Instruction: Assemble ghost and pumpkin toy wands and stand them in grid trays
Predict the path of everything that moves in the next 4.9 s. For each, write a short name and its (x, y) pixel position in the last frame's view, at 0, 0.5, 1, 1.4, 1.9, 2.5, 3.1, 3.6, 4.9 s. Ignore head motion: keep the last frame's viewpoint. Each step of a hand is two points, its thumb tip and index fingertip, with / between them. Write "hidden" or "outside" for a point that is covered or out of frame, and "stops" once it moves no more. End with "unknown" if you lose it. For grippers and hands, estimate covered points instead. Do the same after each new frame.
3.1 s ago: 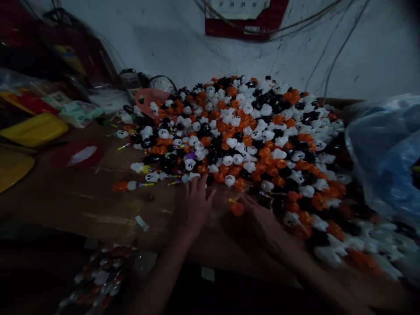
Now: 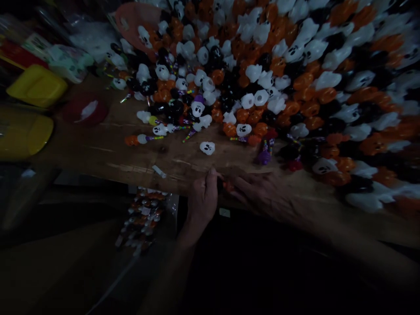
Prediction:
wand stick with orange collar: (228, 186) (199, 169) (175, 153) (175, 157) stops
white ghost head: (207, 148) (207, 148) (207, 148) (210, 135) (196, 151) (214, 168) (221, 173) hidden hidden
wand stick with purple collar: (264, 156) (264, 156) (255, 154) (248, 153) (241, 152) (229, 161) (229, 174) (215, 170) (159, 150)
bunch of black-headed toy wands: (169, 112) (169, 112) (169, 112) (169, 112) (169, 112) (169, 112) (169, 112) (169, 112) (152, 111)
left hand: (214, 170)/(226, 178) (222, 173)/(233, 182) (169, 148)/(167, 143) (212, 142)/(215, 129) (201, 151)/(199, 142) (212, 151)/(215, 160) (219, 160)/(224, 173) (193, 150)/(197, 160) (145, 121)/(139, 108)

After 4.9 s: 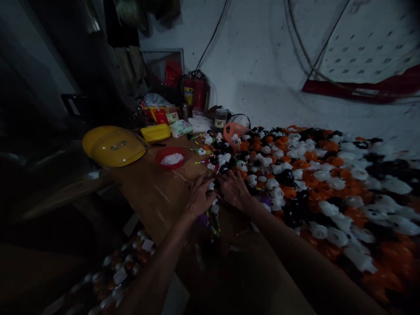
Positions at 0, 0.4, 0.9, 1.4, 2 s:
bunch of black-headed toy wands: (222, 186) (242, 181) (260, 214) (246, 208) (241, 204)
left hand: (214, 193)/(215, 180) (215, 189)/(215, 182) (216, 186)/(218, 177) (218, 200)/(218, 190) (195, 184)/(199, 179)
right hand: (225, 193)/(217, 184) (242, 184)/(240, 175) (274, 227)/(275, 209) (249, 221)/(247, 208) (268, 223)/(258, 215)

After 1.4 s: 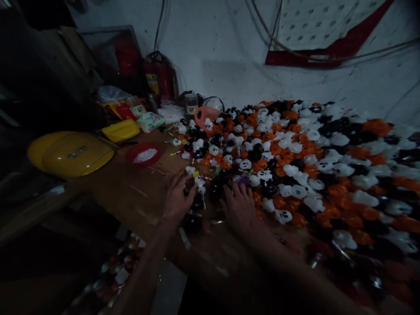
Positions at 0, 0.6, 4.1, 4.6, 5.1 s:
white ghost wand with green collar: hidden hidden hidden outside (190, 280)
black plastic grid tray: hidden hidden hidden outside (236, 275)
left hand: (192, 186)/(192, 176) (169, 176)/(173, 170) unknown
right hand: (223, 197)/(221, 186) (242, 194)/(233, 189) unknown

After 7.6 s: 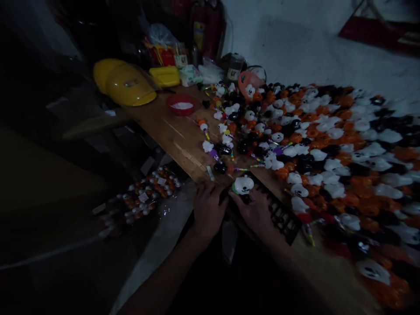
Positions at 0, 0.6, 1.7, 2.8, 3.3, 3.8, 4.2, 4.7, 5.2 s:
wand stick with orange collar: (231, 168) (231, 168) (231, 168) (257, 177) (259, 180) (263, 179) (263, 181) (261, 177) (255, 177)
black toy head: (220, 167) (220, 167) (220, 167) (261, 167) (265, 172) (269, 168) (272, 173) (269, 168) (258, 163)
white ghost wand with green collar: (243, 186) (234, 186) (232, 186) (227, 172) (230, 171) (228, 175) stops
black plastic grid tray: (264, 210) (262, 205) (259, 215) (257, 205) stops
left hand: (226, 196)/(228, 191) (222, 196)/(227, 192) (231, 192)/(231, 194) (231, 181)/(227, 182) stops
right hand: (232, 193)/(233, 187) (231, 193)/(227, 192) (242, 172)/(236, 170) (258, 182)/(251, 184) (259, 182)/(255, 191) (260, 181)/(255, 185) (260, 185)/(261, 196) (258, 182)/(253, 185) (254, 184)/(254, 185)

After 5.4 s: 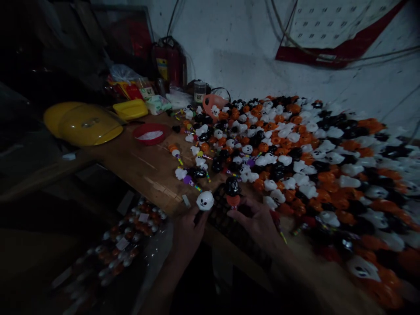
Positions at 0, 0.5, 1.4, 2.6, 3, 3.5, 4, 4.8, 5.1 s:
wand stick with orange collar: (233, 201) (231, 200) (217, 191) (214, 198) hidden hidden hidden hidden hidden
black toy head: (232, 186) (239, 195) (219, 182) (215, 189) (215, 194) (211, 186) (211, 189) stops
black plastic grid tray: (239, 227) (238, 230) (240, 224) (241, 225) (246, 222) (248, 220) (239, 213) stops
white ghost wand with red collar: (270, 203) (270, 203) (270, 203) (270, 203) (270, 203) (270, 203) (270, 203) (270, 203) (256, 199)
left hand: (207, 210)/(207, 209) (208, 212)/(207, 210) (209, 212)/(207, 206) (209, 211)/(204, 209) (210, 211)/(198, 196) (219, 202)/(211, 175) (218, 193)/(214, 177) (220, 200)/(215, 182) (225, 195)/(218, 176)
right hand: (229, 212)/(231, 207) (224, 207)/(225, 207) (215, 195)/(214, 194) (213, 201)/(212, 198) (213, 203)/(212, 203) (213, 205)/(209, 206) (213, 204)/(213, 205) (282, 220)/(278, 219) (267, 214)/(269, 209)

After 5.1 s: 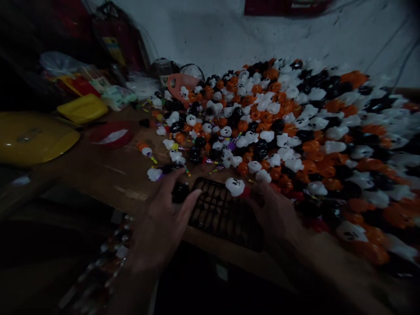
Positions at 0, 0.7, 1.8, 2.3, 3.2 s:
black toy head: (180, 192) (166, 185) (172, 182) (170, 186) (168, 193)
white ghost wand with red collar: (236, 186) (207, 169) (189, 172) (181, 173) (183, 179)
left hand: (195, 193)/(185, 172) (177, 181)/(180, 172) (184, 173)/(180, 156) (191, 172)/(184, 168) (165, 156)/(164, 145)
right hand: (251, 198)/(253, 193) (209, 186)/(203, 183) (189, 185)/(185, 187) (186, 187)/(186, 187) (257, 188)/(247, 179)

